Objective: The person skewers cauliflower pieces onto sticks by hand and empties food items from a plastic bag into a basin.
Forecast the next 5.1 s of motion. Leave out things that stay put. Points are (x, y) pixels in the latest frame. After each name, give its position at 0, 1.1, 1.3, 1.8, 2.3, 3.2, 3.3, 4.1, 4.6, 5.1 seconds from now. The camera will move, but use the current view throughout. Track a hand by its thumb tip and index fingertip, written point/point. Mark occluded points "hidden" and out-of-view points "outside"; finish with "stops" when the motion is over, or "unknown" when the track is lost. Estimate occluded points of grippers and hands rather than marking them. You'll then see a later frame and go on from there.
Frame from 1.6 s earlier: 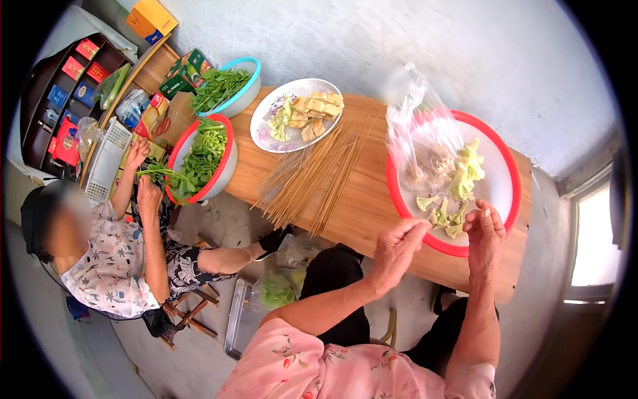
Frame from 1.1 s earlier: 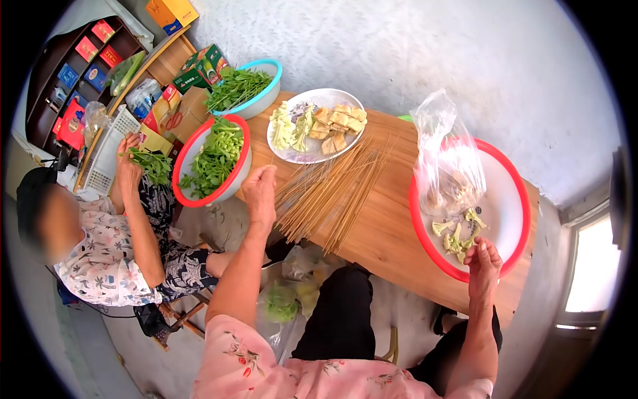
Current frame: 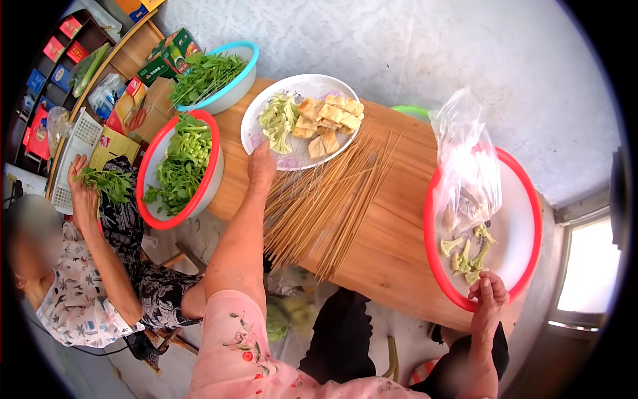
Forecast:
thin bamboo skewer: hidden hidden hidden hidden hidden (309, 233) (310, 232) (366, 293) (442, 351) (533, 314)
left hand: (268, 151)/(270, 144) (272, 175)/(273, 164) (275, 177)/(271, 165) (269, 195)/(259, 184) (305, 269)/(306, 279) (293, 268)/(297, 269) (293, 265)/(298, 267) (310, 364)/(310, 366) (374, 379)/(373, 376) (481, 256)/(477, 251)

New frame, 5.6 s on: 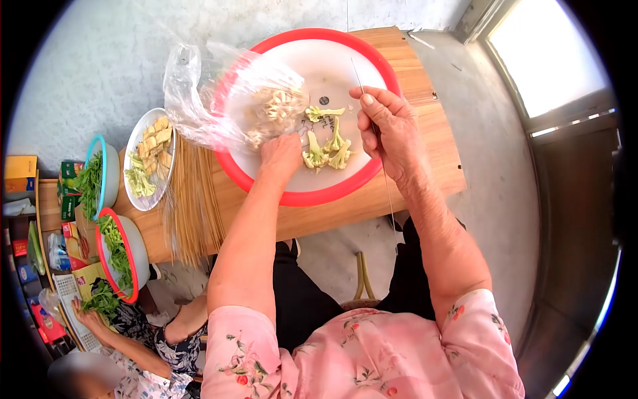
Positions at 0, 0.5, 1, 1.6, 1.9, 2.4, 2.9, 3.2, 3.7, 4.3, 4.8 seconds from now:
thin bamboo skewer: (379, 145) (319, 161) (313, 160) (313, 158) (314, 158) (335, 157) (367, 136) (366, 136) (357, 140) (334, 155) (334, 155)
cauliflower floret: (285, 147) (277, 140) (270, 137) (270, 138) (272, 142) (304, 142) (322, 112) (321, 112) (318, 117) (292, 143) (291, 142)
cauliflower floret: (314, 153) hidden hidden hidden hidden hidden (315, 148) (316, 156) (287, 121) (281, 123) (281, 123)
left hand: (293, 149)/(294, 146) (280, 145)/(283, 138) (277, 144)/(265, 123) (276, 145)/(264, 123) (274, 146)/(267, 127) (297, 149)/(296, 125) (312, 162)/(319, 145) (311, 172)/(310, 162) (297, 131)/(297, 126) (282, 126)/(274, 111) (283, 129)/(275, 110)
right hand: (366, 95)/(352, 95) (302, 149)/(291, 144) (293, 156)/(283, 141) (292, 157)/(281, 143) (292, 157)/(281, 143) (310, 140)/(306, 147) (342, 106)/(336, 113) (340, 107)/(335, 114) (333, 119)/(327, 125) (308, 144)/(305, 149) (307, 143)/(303, 147)

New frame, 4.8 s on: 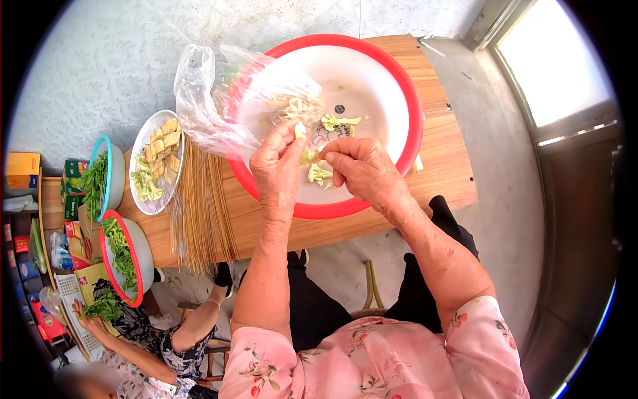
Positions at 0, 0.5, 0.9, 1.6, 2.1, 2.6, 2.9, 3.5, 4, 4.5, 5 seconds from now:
thin bamboo skewer: (357, 170) (358, 169) (358, 169) (356, 169) (364, 164) (382, 151) (378, 152) (351, 165) (353, 165) stops
cauliflower floret: (312, 155) (314, 156) (314, 156) (320, 150) (325, 145) (342, 125) (335, 126) (305, 154) (312, 149) stops
cauliflower floret: (300, 133) (302, 133) (302, 134) (312, 137) (320, 139) (335, 125) (329, 126) (301, 156) (308, 153) stops
cauliflower floret: (319, 175) (319, 175) (319, 175) (319, 175) (319, 175) (299, 163) (287, 157) (267, 145) (284, 142) (286, 141) (291, 142)
left hand: (304, 140)/(295, 120) (306, 140)/(298, 120) (305, 139)/(298, 121) (308, 144)/(311, 131) (313, 143)/(312, 122) (325, 178)/(328, 179) (325, 177)/(328, 178) (284, 141)/(282, 134) (299, 144)/(294, 133) stops
right hand: (330, 157)/(324, 160) (330, 156)/(325, 161) (329, 156)/(324, 161) (327, 153)/(319, 160) (337, 144)/(331, 154) (361, 124)/(354, 130) (352, 127)/(345, 134) (328, 154)/(321, 155) (328, 154)/(324, 154) (327, 157)/(323, 156) (329, 157)/(325, 160)

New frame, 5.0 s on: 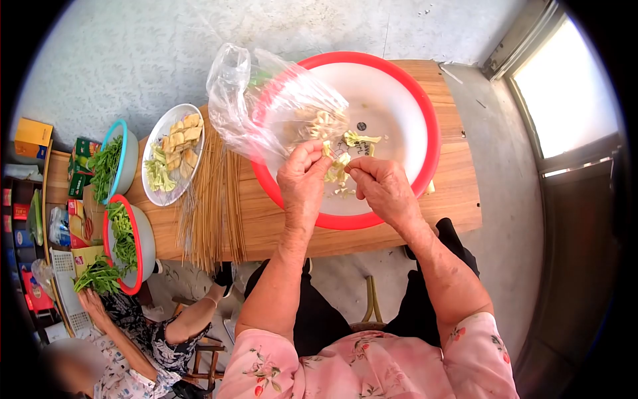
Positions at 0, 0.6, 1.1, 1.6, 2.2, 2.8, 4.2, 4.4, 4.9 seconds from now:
cauliflower floret: (337, 167) (336, 169) (338, 164) (339, 163) (341, 161) (342, 158) (332, 179) (335, 179) (332, 174)
cauliflower floret: (327, 154) (328, 154) (328, 151) hidden hidden hidden (310, 158) (309, 158) (309, 167)
left hand: (329, 156)/(324, 144) (324, 158)/(323, 142) (328, 156)/(325, 144) (329, 156)/(325, 148) (332, 157)/(329, 152) (335, 158)/(332, 147) (338, 169)/(320, 132) (337, 167)/(321, 134) (323, 154)/(325, 151)
right hand: (355, 172)/(351, 174) (352, 175)/(345, 176) (349, 176)/(339, 178) (346, 176)/(336, 178) (347, 174)/(337, 178) (352, 170)/(348, 179) (351, 172)/(352, 168) (348, 171)/(351, 161) (346, 173)/(346, 158)

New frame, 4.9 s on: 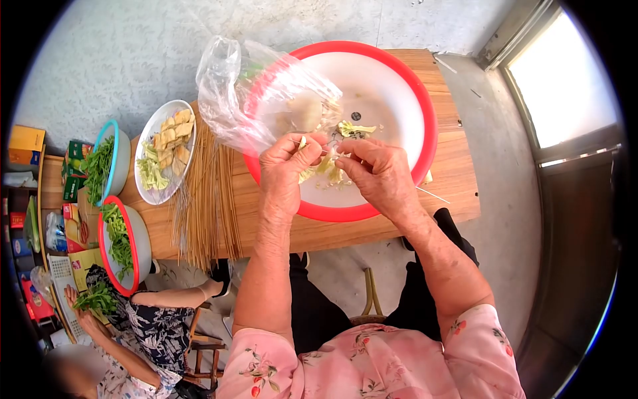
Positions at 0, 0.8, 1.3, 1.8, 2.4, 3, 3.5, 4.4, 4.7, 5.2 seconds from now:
thin bamboo skewer: (379, 173) (389, 164) (379, 168) (374, 169) (396, 161) (432, 128) (440, 142) (388, 174) stops
cauliflower floret: (332, 162) (336, 158) (337, 157) (346, 155) (356, 154) (413, 117) (415, 120) (350, 166) stops
cauliflower floret: (327, 165) (332, 161) (333, 159) (342, 154) (352, 150) (407, 112) (410, 115) (344, 164) stops
cauliflower floret: (303, 158) (305, 159) (326, 159) (334, 155) (346, 144) (401, 109) (404, 111) (338, 164) stops
long-stemmed cauliflower floret: hidden hidden hidden hidden hidden (367, 154) (364, 138) (308, 162) stops
left hand: (317, 144)/(319, 141) (307, 149)/(306, 138) (326, 156)/(324, 142) (342, 163)/(334, 147) (346, 155)/(341, 137) (355, 145)/(350, 143) (364, 141)/(361, 136) (305, 153)/(294, 133) stops
right hand: (342, 162)/(341, 147) (349, 159)/(351, 149) (346, 161)/(348, 152) (341, 163)/(344, 146) (369, 154)/(371, 150) (426, 121)/(423, 122) (427, 125)/(423, 126) (366, 164)/(365, 161) stops

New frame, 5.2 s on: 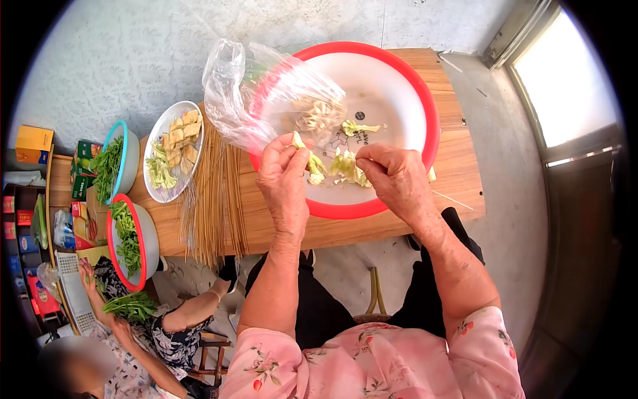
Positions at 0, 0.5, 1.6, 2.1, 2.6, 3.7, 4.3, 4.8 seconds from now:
thin bamboo skewer: (385, 173) (384, 175) (380, 178) (371, 183) (371, 178) (464, 153) (443, 226) (374, 339)
cauliflower floret: (348, 165) (346, 165) (338, 165) (335, 171) (339, 163) (447, 125) (416, 192) (345, 325)
cauliflower floret: (343, 163) (341, 164) (333, 164) (330, 169) (334, 162) (441, 119) (407, 188) (337, 321)
cauliflower floret: (337, 163) (336, 164) (328, 165) (326, 166) (330, 159) (435, 113) (399, 187) (330, 322)
long-stemmed cauliflower floret: (310, 160) (310, 160) (302, 156) (321, 161) (325, 157) (431, 115) (392, 192) (323, 328)
cauliflower floret: (359, 128) (359, 128) (359, 128) (359, 128) (359, 128) hidden (319, 202) (312, 290)
left hand: (304, 150)/(295, 136) (306, 149)/(296, 138) (303, 148)/(290, 131) (311, 155)/(306, 138) (319, 152)/(316, 135) (367, 129)/(368, 130) (313, 204)/(316, 189) (301, 298)/(303, 284)
right hand: (364, 162)/(362, 161) (364, 163)/(361, 162) (359, 169)/(357, 168) (348, 167)/(347, 165) (345, 161)/(343, 163) (456, 133)/(449, 135) (436, 211)/(424, 209) (363, 331)/(357, 329)

